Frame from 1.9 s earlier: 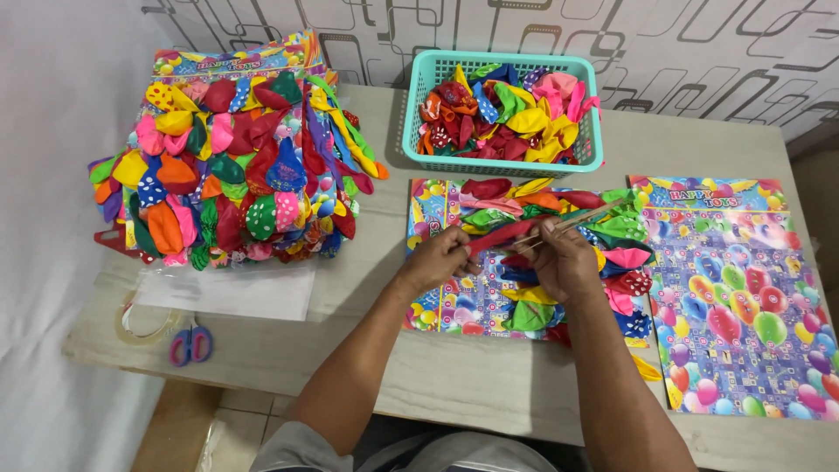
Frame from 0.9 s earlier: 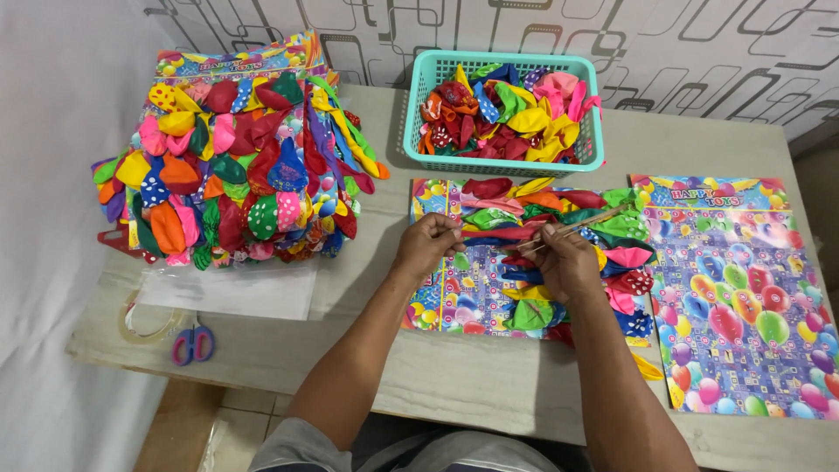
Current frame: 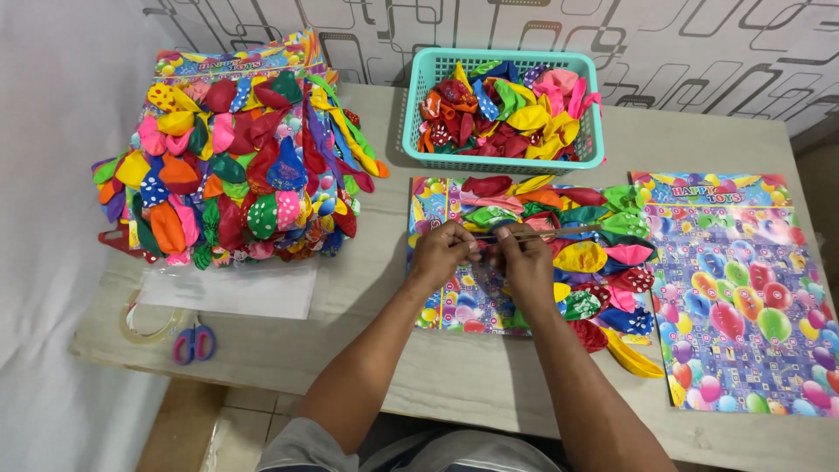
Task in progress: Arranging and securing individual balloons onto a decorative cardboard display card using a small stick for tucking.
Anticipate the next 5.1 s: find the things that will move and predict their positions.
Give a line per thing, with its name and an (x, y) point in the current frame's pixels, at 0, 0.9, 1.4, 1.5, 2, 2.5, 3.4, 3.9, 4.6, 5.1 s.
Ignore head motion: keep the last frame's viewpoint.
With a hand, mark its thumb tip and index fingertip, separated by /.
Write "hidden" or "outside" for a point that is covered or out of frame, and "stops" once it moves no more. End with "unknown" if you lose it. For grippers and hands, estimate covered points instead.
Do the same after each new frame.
thin wooden stick: (537, 233) (538, 236) (532, 238) (532, 236) (517, 235) (508, 233) (533, 230) (556, 222) (563, 228) (568, 229)
red balloon: (496, 252) (493, 255) (489, 259) (487, 259) (482, 262) (482, 259) (482, 255) (489, 251) stops
left hand: (474, 244)/(474, 240) (477, 252)/(474, 245) (425, 221)/(418, 223) (425, 220)/(413, 219) (444, 249)/(436, 231) (442, 248)/(439, 225) (436, 239)/(430, 223) (448, 176)/(436, 170) (488, 156)/(485, 151) (510, 155)/(506, 145)
right hand: (501, 229)/(494, 235) (495, 238)/(492, 242) (497, 236)/(494, 241) (492, 236)/(490, 242) (479, 241)/(477, 249) (463, 247)/(464, 254) (498, 231)/(490, 240) (522, 220)/(513, 229) (532, 223)/(520, 230) (532, 224)/(519, 232)

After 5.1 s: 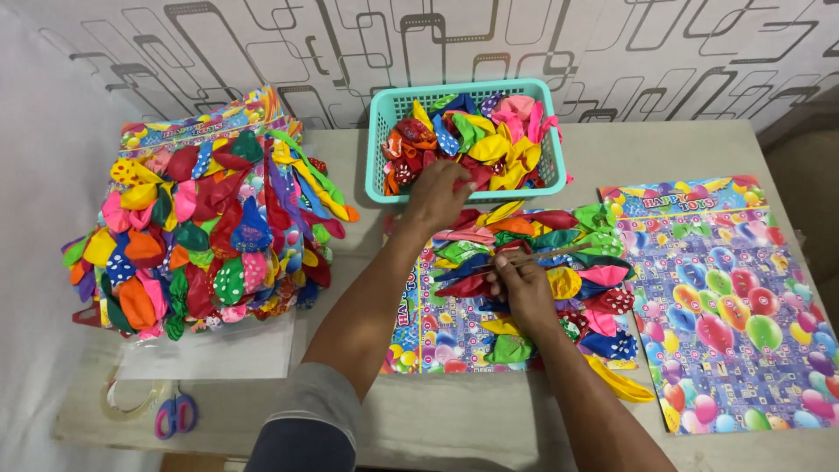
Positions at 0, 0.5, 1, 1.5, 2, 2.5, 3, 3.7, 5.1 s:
thin wooden stick: (537, 257) (542, 257) (538, 256) (517, 261) (489, 273) (509, 256) (523, 254) (524, 252) (510, 263)
yellow balloon: (488, 148) (495, 148) (465, 170) (428, 260) (439, 286) (467, 297) (476, 291) (476, 291) (469, 313)
left hand: (473, 187)/(469, 177) (519, 190)/(497, 174) (458, 183)/(456, 170) (413, 253)/(416, 252) (438, 277)/(444, 267) (446, 289)/(457, 281) (434, 275)/(441, 263) (434, 283)/(438, 272) (450, 294)/(453, 285)
right hand: (501, 256)/(489, 264) (501, 256)/(490, 265) (506, 256)/(495, 262) (485, 263)/(476, 268) (454, 282)/(447, 289) (484, 276)/(476, 288) (492, 271)/(488, 283) (493, 271)/(494, 282) (464, 275)/(465, 280)

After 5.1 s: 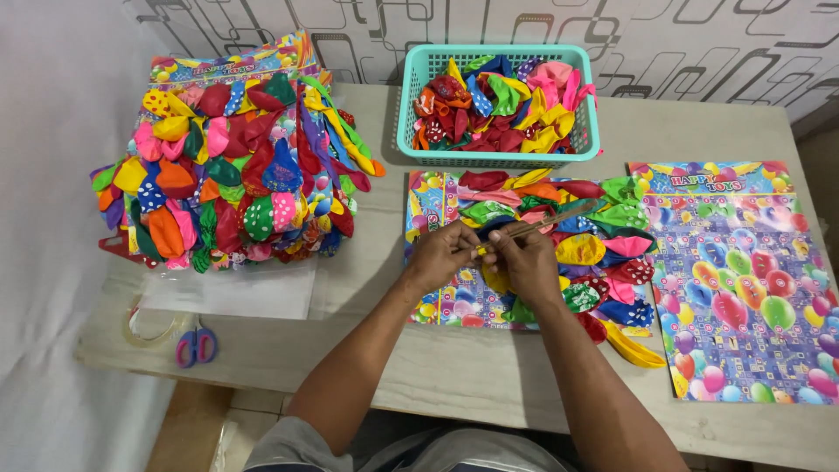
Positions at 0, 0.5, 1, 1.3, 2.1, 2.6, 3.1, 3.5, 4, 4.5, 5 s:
thin wooden stick: (540, 224) (539, 228) (520, 232) (509, 236) (498, 237) (522, 241) (536, 233) (550, 226) (571, 217) (577, 221) (582, 219)
yellow balloon: (493, 271) (493, 275) (486, 277) (479, 281) (476, 281) (473, 281) (479, 257) (487, 257) stops
blue polka-dot balloon: (478, 96) (478, 96) (478, 96) (478, 96) (478, 96) (478, 96) (478, 96) (478, 96) (478, 96) (478, 96) (462, 97)
left hand: (475, 253)/(479, 244) (472, 254)/(473, 240) (420, 229)/(399, 215) (423, 249)/(409, 231) (429, 264)/(416, 227) (418, 266)/(401, 222) (425, 259)/(424, 240) (464, 261)/(464, 257) (470, 252)/(463, 233) (507, 142)/(497, 126) (482, 124)/(455, 121)
right hand: (492, 233)/(492, 239) (496, 233)/(495, 242) (479, 238)/(481, 249) (474, 243)/(475, 253) (450, 256)/(454, 269) (475, 258)/(476, 267) (490, 242)/(492, 252) (501, 234)/(502, 240) (517, 218)/(516, 235) (533, 219)/(526, 237) (537, 224)/(529, 236)

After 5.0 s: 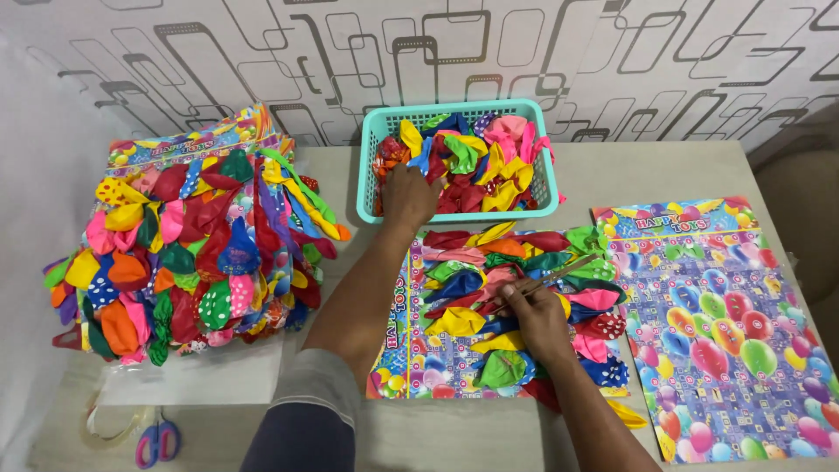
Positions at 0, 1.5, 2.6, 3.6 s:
thin wooden stick: (548, 278) (481, 305) (513, 306) (507, 314)
blue polka-dot balloon: (421, 157) (430, 347) (452, 338) (450, 349)
left hand: (444, 181)/(419, 178) (441, 317)/(440, 298) (425, 331)/(433, 324) (427, 329)/(435, 325)
right hand: (503, 286)/(497, 297) (443, 330)/(445, 338) (473, 320)/(471, 330) (467, 312)/(463, 332)

